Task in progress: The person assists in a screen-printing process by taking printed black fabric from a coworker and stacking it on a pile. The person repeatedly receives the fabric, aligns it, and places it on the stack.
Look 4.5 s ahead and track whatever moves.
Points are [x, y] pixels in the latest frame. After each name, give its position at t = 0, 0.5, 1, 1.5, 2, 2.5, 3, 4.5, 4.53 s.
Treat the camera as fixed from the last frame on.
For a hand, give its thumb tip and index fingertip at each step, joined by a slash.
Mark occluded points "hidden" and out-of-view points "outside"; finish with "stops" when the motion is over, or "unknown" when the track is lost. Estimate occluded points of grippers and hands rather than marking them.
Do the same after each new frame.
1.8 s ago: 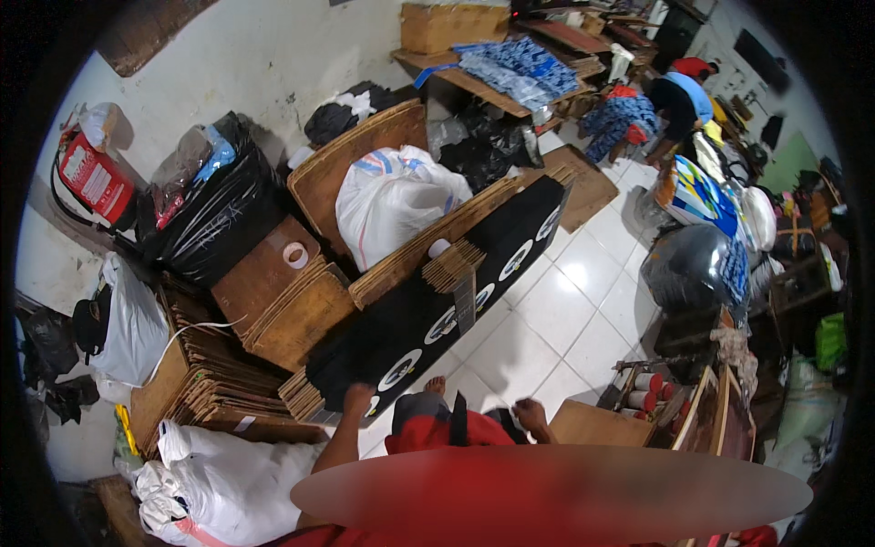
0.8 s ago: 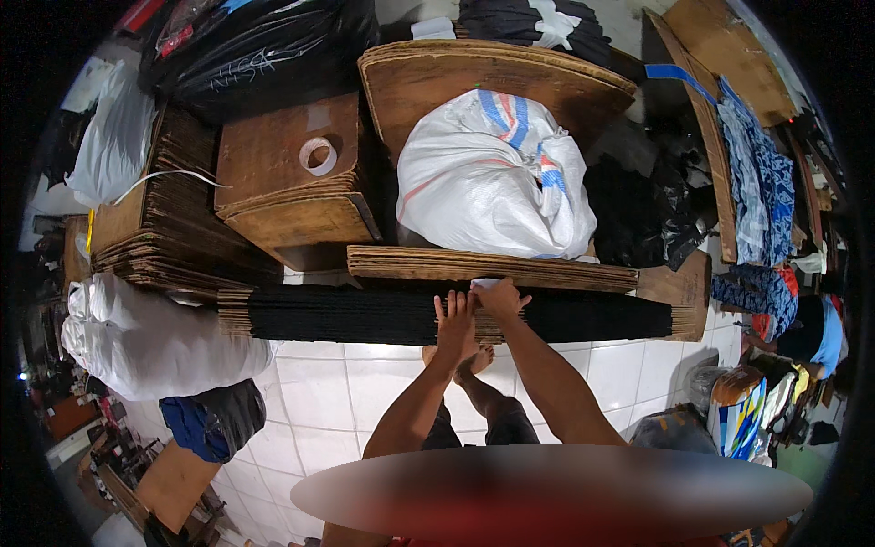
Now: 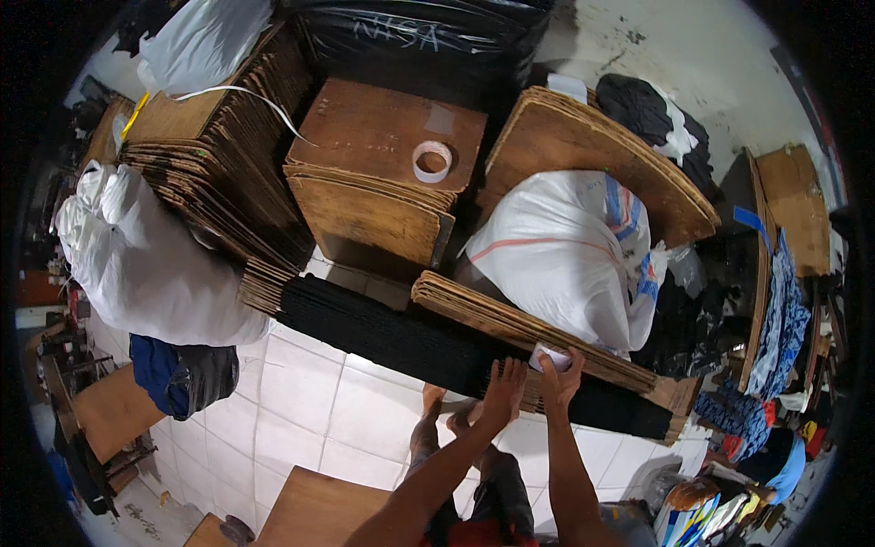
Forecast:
white tape roll: [550, 357] [394, 137] [397, 143] [397, 143] [397, 143] [397, 143] [397, 143] hidden hidden
thick stack of boards with printed black fabric: [390, 338] [387, 343] [387, 345] [395, 368] [404, 374] [404, 382] [424, 388] [401, 391] [404, 396]
thick stack of boards with printed black fabric: [612, 408] [612, 408] [612, 408] [596, 427] [587, 422] [584, 425] [580, 430] [560, 434] [559, 432]
left hand: [516, 394]/[523, 366] [520, 399]/[526, 371] [514, 406]/[523, 377] [492, 427]/[506, 384] [485, 424]/[499, 381] [486, 426]/[499, 383] [517, 399]/[491, 380] [486, 392]/[439, 391] [485, 397]/[437, 396]
right hand: [538, 349]/[566, 345] [386, 158]/[412, 140] [517, 365]/[533, 343] [624, 463]/[644, 434] [652, 457]/[669, 428] [656, 456]/[665, 440] [657, 462]/[661, 451] stops

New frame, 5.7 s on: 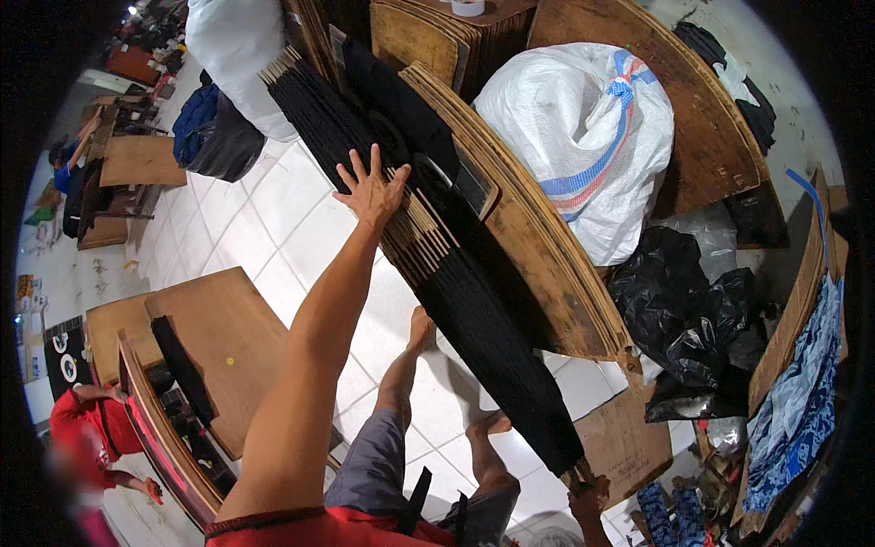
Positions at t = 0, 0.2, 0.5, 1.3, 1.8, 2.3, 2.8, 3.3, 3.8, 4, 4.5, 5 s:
thick stack of boards with printed black fabric: [335, 139] [329, 143] [322, 140] [326, 142] [330, 137] [328, 137] [327, 138] [353, 130] [391, 133] [388, 142] stops
thick stack of boards with printed black fabric: [499, 353] [490, 350] [479, 354] [491, 366] [492, 364] [493, 380] [494, 382] [501, 387] [500, 393] [499, 390] [518, 403] [487, 393]
right hand: [570, 491]/[593, 480] [565, 498]/[587, 484] [571, 510]/[585, 503] [570, 496]/[584, 488] [573, 509]/[589, 498] [567, 508]/[585, 500] [574, 524]/[594, 514] [577, 514]/[591, 511] [572, 516]/[591, 508] [577, 513]/[596, 506] [574, 508]/[598, 500] [515, 481]/[558, 447]

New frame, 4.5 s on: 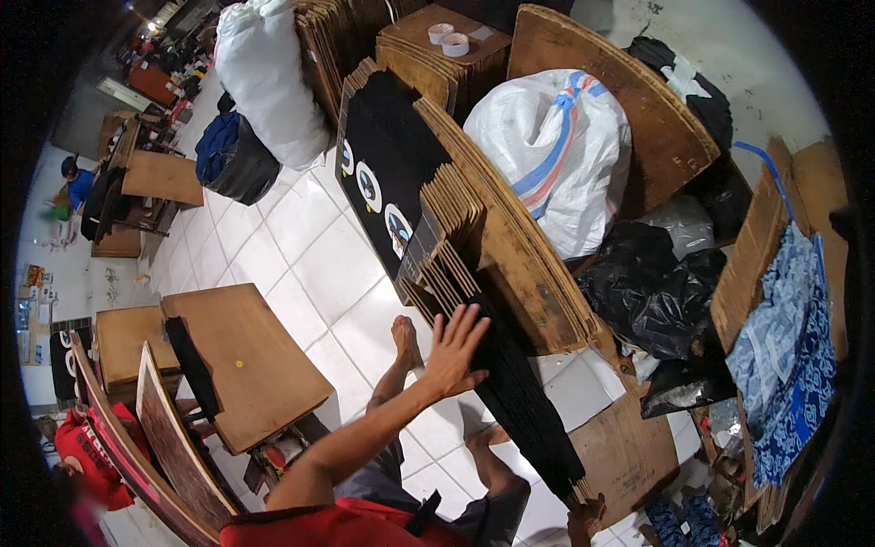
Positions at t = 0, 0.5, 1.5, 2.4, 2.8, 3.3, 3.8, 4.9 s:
thick stack of boards with printed black fabric: [392, 171] [392, 171] [392, 171] [401, 175] [398, 177] [364, 194] [337, 210] [324, 223]
thick stack of boards with printed black fabric: [509, 390] [473, 371] [482, 387] [444, 320] stops
stack of bare wooden boards: [513, 253] [513, 253] [513, 253] [503, 225] [496, 218] [451, 213] [425, 206] [461, 209]
left hand: [482, 376]/[483, 320] [458, 409]/[504, 368] [453, 393]/[482, 366] [414, 118]/[419, 98] [392, 126]/[406, 112] [329, 164]/[351, 138] [316, 178]/[331, 150] [297, 198]/[312, 168]
right hand: [575, 507]/[599, 497] [509, 469]/[550, 433] [496, 469]/[528, 438] [538, 296]/[568, 278] [532, 308]/[563, 286] [484, 278]/[505, 256] [478, 257]/[487, 235] [496, 264]/[520, 247]

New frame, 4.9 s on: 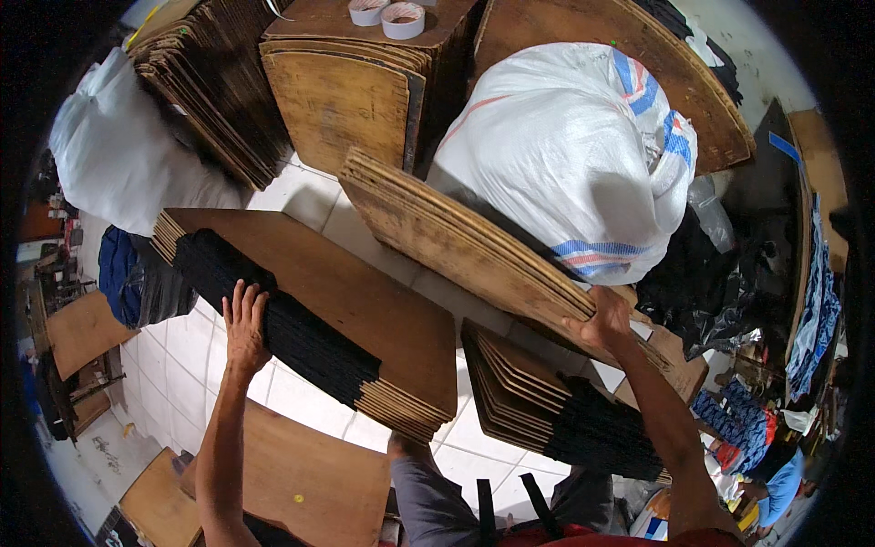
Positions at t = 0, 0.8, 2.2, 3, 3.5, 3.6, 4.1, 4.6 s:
thick stack of boards with printed black fabric: [301, 325] [300, 315] [310, 308] [293, 302] [299, 299] [303, 296] [312, 292] [311, 288]
thick stack of boards with printed black fabric: [567, 414] [567, 414] [626, 380] [604, 405] [608, 408] [606, 404] [630, 354] [632, 357]
stack of bare wooden boards: [479, 253] [484, 239] [489, 273] [474, 302] [477, 301] [480, 296] [498, 259] [503, 263]
left hand: [266, 337]/[263, 291] [269, 330]/[266, 283] [270, 319]/[273, 278] [277, 317]/[280, 278] [277, 312]/[280, 274] [276, 310]/[280, 274] [278, 294]/[283, 256] [277, 295]/[281, 255]
right hand: [568, 324]/[590, 297] [569, 318]/[596, 263] [561, 373]/[581, 311] [549, 415]/[565, 350] [547, 411]/[562, 350] [551, 409]/[563, 346] [580, 360]/[588, 289] [574, 360]/[591, 286]

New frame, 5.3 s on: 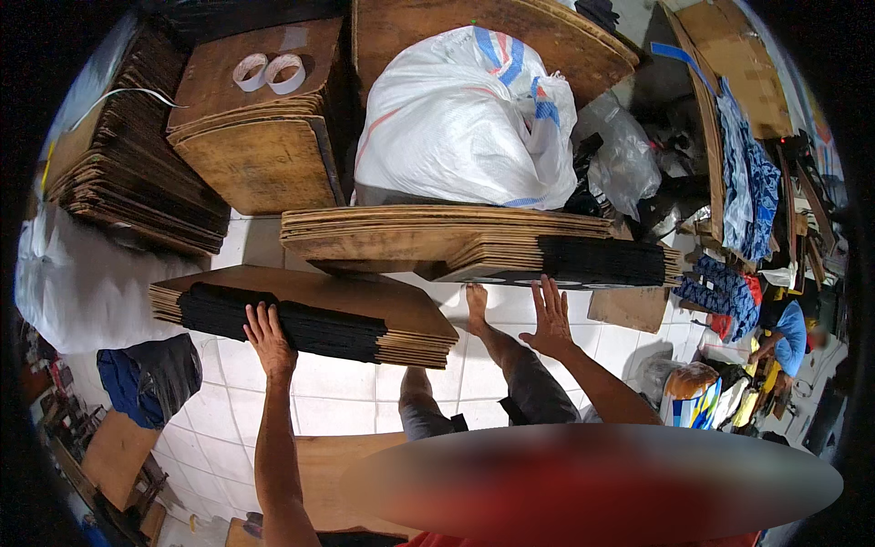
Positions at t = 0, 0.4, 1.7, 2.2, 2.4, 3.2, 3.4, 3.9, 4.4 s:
thick stack of boards with printed black fabric: [301, 320] [293, 319] [295, 338] [299, 353] [296, 356] [297, 360] [303, 368] [344, 384] [364, 402]
thin stack of boards with black fabric: [335, 485] [335, 485] [349, 507] [346, 514] [345, 513] [376, 491] [380, 484] [381, 491] [378, 492]
left hand: [279, 338]/[270, 305] [281, 336]/[274, 304] [406, 528]/[415, 537] [381, 521]/[375, 530] [381, 510]/[376, 514] [436, 477]/[424, 480] [432, 469]/[424, 474] [428, 484]/[413, 490] [422, 492]/[413, 499]
right hand: [523, 337]/[537, 282] [414, 379]/[404, 322] [412, 335]/[386, 298] [407, 354]/[381, 321] [405, 357]/[380, 323] [400, 360]/[383, 324] [402, 366]/[384, 333] [459, 396]/[445, 373] [494, 415]/[479, 384]

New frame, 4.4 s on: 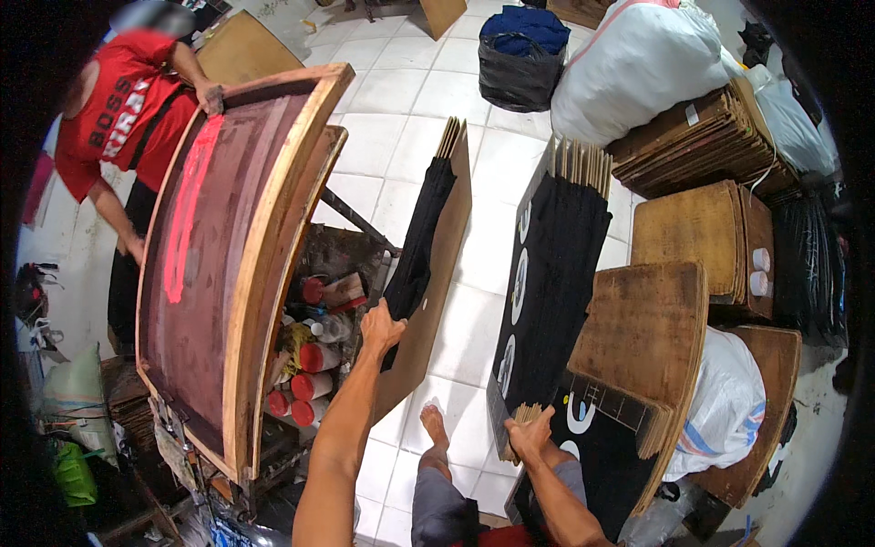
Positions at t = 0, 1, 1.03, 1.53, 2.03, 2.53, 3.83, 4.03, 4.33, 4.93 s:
thick stack of boards with printed black fabric: [551, 290] [556, 278] [556, 279] [551, 283] [553, 282] [553, 295] [509, 280] [502, 296] [496, 296] [436, 269]
thin stack of boards with black fabric: [424, 267] [402, 248] [401, 246] [375, 250] stops
left hand: [400, 321]/[383, 305] [363, 306]/[344, 289] [360, 305]/[341, 287] [336, 297]/[321, 295] [494, 423]/[511, 434] [500, 428]/[524, 437] [449, 413]/[470, 416] [425, 399]/[440, 404] [428, 410]/[444, 412] [379, 407]/[395, 409]
right hand: [510, 422]/[547, 408] [511, 425]/[545, 410] [511, 425]/[544, 411] [507, 429]/[545, 412] [502, 431]/[525, 422] [546, 240]/[603, 227] [514, 234]/[558, 215] [547, 259]/[592, 253] [534, 260]/[579, 249] [419, 231]/[458, 202]

